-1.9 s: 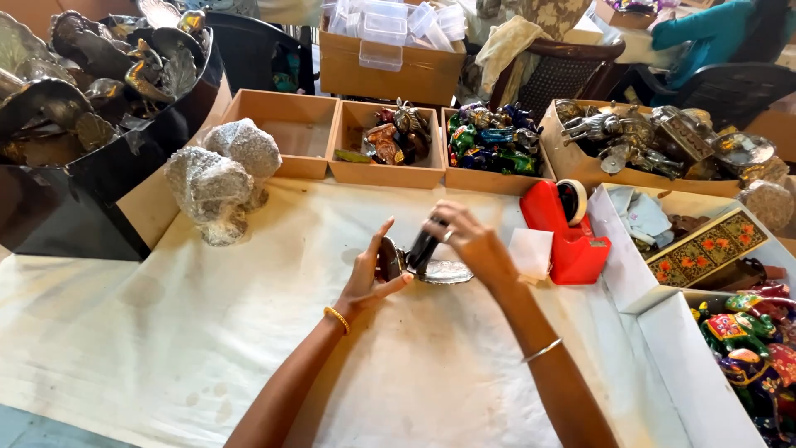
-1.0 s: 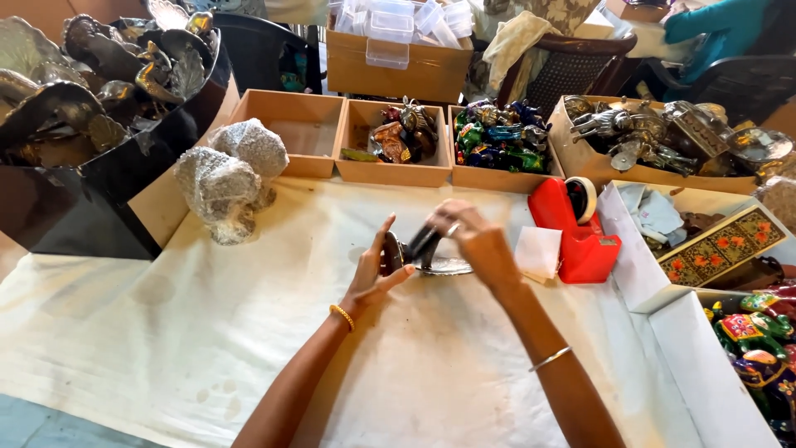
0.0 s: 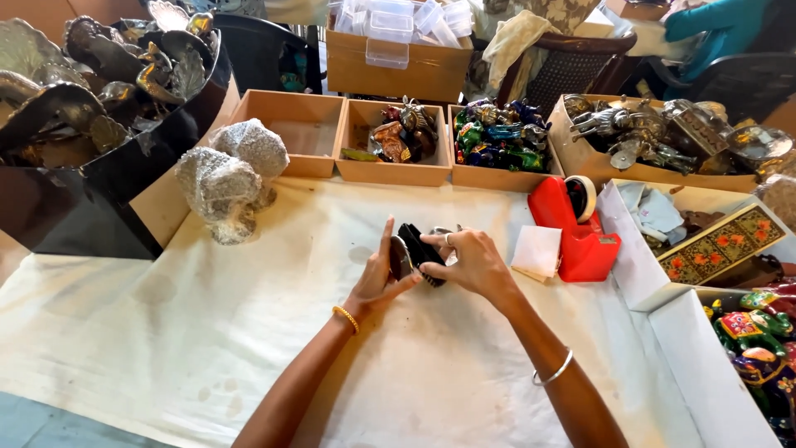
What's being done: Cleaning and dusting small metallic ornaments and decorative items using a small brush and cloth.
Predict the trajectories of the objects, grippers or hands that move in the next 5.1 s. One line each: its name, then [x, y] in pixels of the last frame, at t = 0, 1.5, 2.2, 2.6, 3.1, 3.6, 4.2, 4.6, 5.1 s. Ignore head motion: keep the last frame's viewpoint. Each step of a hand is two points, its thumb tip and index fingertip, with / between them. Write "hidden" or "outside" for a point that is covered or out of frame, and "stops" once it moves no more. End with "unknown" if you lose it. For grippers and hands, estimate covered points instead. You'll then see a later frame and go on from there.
small black brush: [420, 253] [445, 273] [433, 271] [436, 272] [445, 263] [464, 257] [454, 269] [458, 252] [448, 241]
left hand: [419, 274]/[384, 214] [400, 274]/[375, 212] [391, 270]/[373, 214] [388, 267]/[374, 214] [389, 263]/[377, 216] [392, 255]/[380, 217] [391, 255]/[390, 238] [392, 255]/[392, 237] [391, 254]/[390, 229]
right hand: [427, 268]/[437, 252] [463, 281]/[459, 259] [448, 283]/[441, 259] [451, 284]/[443, 262] [463, 274]/[463, 251] [464, 273]/[475, 263] [458, 280]/[466, 262] [460, 272]/[462, 250] [458, 258]/[461, 237]

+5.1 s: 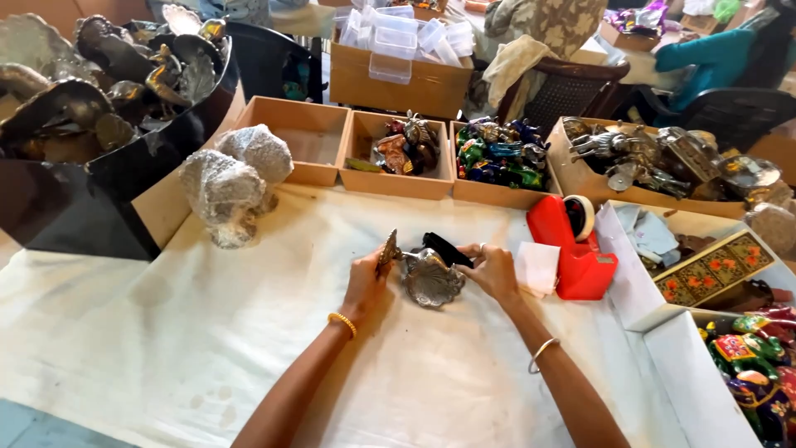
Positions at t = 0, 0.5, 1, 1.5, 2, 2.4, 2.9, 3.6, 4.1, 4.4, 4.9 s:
small black brush: [448, 251] [444, 254] [441, 260] [453, 258] [452, 258] [455, 263] [458, 263] [458, 276] [451, 288] [448, 283] [463, 274]
left hand: [391, 263]/[391, 238] [387, 262]/[376, 205] outside outside/[567, 349] [410, 264]/[380, 221] [401, 277]/[393, 220] [390, 271]/[391, 224] [391, 279]/[391, 225] [401, 296]/[390, 235] [406, 303]/[390, 241] [408, 309]/[390, 246]
right hand: [458, 268]/[461, 248] [452, 269]/[454, 250] [455, 272]/[449, 254] [466, 270]/[466, 251] [462, 276]/[458, 257] [455, 275]/[453, 253] [464, 284]/[460, 265] [474, 285]/[467, 263] [471, 296]/[465, 275] [467, 297]/[466, 275] [475, 296]/[480, 277]

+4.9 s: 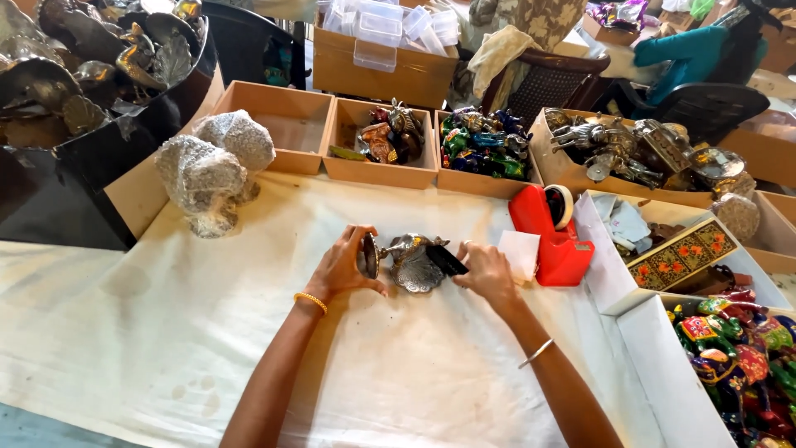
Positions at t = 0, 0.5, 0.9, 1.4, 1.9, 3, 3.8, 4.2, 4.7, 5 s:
metal peacock figurine: [408, 259] [405, 259] [407, 259] [407, 259] [407, 256] [402, 228] [406, 236] [410, 232] stops
small black brush: [445, 260] [430, 263] [435, 258] [439, 261] [423, 285] [455, 212] [437, 234] [411, 249] [431, 235] [447, 227]
left hand: [391, 294]/[373, 232] [392, 294]/[376, 232] [387, 295]/[379, 233] [390, 285]/[375, 236] [389, 288]/[375, 236] [388, 241]/[369, 241] [382, 232]/[380, 251] [383, 231]/[382, 252] [370, 227]/[376, 245] [372, 229]/[379, 247]
right hand: [456, 282]/[461, 264] [438, 279]/[444, 259] [435, 275]/[438, 254] [445, 277]/[459, 264] [439, 307]/[443, 286] [450, 238]/[470, 222] [438, 252]/[465, 218] [418, 265]/[429, 226] [434, 253]/[457, 215] [442, 245]/[470, 212]

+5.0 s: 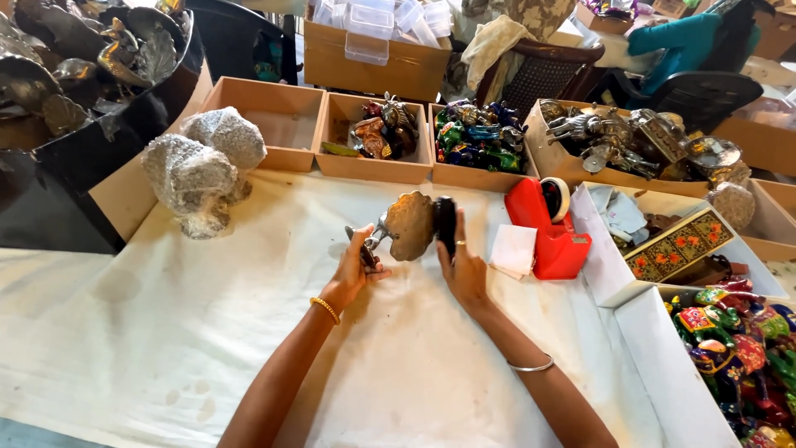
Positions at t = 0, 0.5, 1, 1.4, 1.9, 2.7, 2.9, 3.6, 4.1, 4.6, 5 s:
metal peacock figurine: [402, 228] [399, 220] [393, 217] [390, 216] [401, 227] [403, 235] [404, 236] [400, 224] [390, 223] [410, 231] [408, 232]
small black brush: [445, 225] [415, 243] [414, 243] [397, 260] [428, 234] [423, 241] [445, 230] [444, 229] [435, 235] [415, 257] [418, 246]
left hand: [369, 228]/[377, 246] [357, 223]/[370, 243] [352, 223]/[368, 241] [343, 221]/[361, 247] [358, 229]/[371, 246] [377, 236]/[377, 245] [382, 239]/[378, 248] [360, 230]/[370, 243] [339, 229]/[357, 246] [379, 243]/[378, 249] [371, 238]/[373, 247]
right hand: [441, 244]/[469, 210] [417, 269]/[423, 233] [418, 268]/[415, 239] [421, 271]/[412, 247] [421, 259]/[436, 222] [429, 252]/[455, 217] [433, 251]/[460, 216] [435, 250]/[463, 214] [427, 259]/[449, 221] [423, 267]/[440, 231] [429, 258]/[451, 222]

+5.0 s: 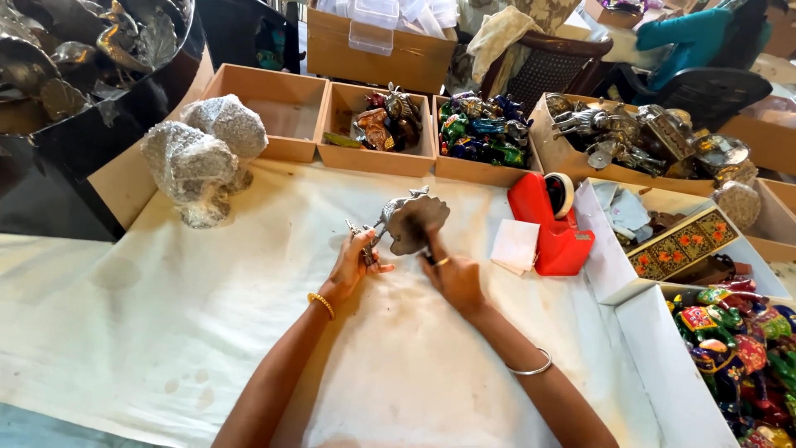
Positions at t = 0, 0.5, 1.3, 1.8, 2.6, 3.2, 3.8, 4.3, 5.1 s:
metal peacock figurine: [408, 224] [407, 228] [399, 211] [393, 215] [403, 229] [394, 229] [405, 233] [393, 236] [394, 231]
small black brush: [418, 239] [414, 247] [401, 248] [442, 224] [448, 224] [448, 240] [435, 227] [460, 210] [413, 251]
left hand: [370, 230]/[372, 240] [382, 235]/[374, 242] [354, 220]/[364, 238] [348, 218]/[360, 238] [376, 235]/[374, 239] [350, 223]/[383, 227] [375, 235]/[367, 193] [418, 267]/[362, 199] [386, 254]/[362, 199]
right hand: [429, 251]/[452, 215] [411, 263]/[416, 230] [412, 265]/[414, 229] [433, 243]/[456, 207] [436, 243]/[461, 210] [436, 256]/[444, 237] [428, 246]/[435, 228] [449, 232]/[453, 224] [411, 266]/[420, 240]

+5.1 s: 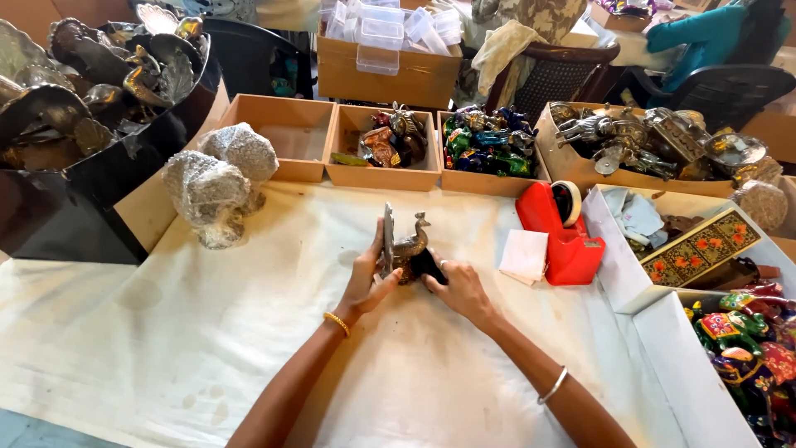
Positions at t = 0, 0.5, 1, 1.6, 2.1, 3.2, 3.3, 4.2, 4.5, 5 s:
metal peacock figurine: [405, 246] [407, 244] [405, 243] [407, 242] [415, 242] [420, 228] [420, 228] [420, 243] [421, 254] [423, 256]
small black brush: [427, 265] [436, 268] [443, 278] [437, 273] [436, 269] [429, 266] [427, 270] [430, 275] [440, 280] [441, 277]
left hand: [398, 269]/[373, 216] [396, 245]/[391, 219] [395, 244]/[380, 213] [386, 232]/[385, 222] [399, 223]/[395, 217] [416, 247]/[407, 260] [425, 248]/[400, 259] [410, 238]/[396, 241] [415, 244]/[412, 236] [415, 239]/[404, 236]
right hand: [425, 280]/[433, 253] [440, 283]/[441, 273] [452, 286]/[442, 269] [440, 278]/[440, 270] [435, 276]/[436, 254] [425, 281]/[434, 278] [420, 279]/[430, 278] [430, 287]/[442, 261] [435, 280]/[440, 261] [433, 278]/[435, 254]

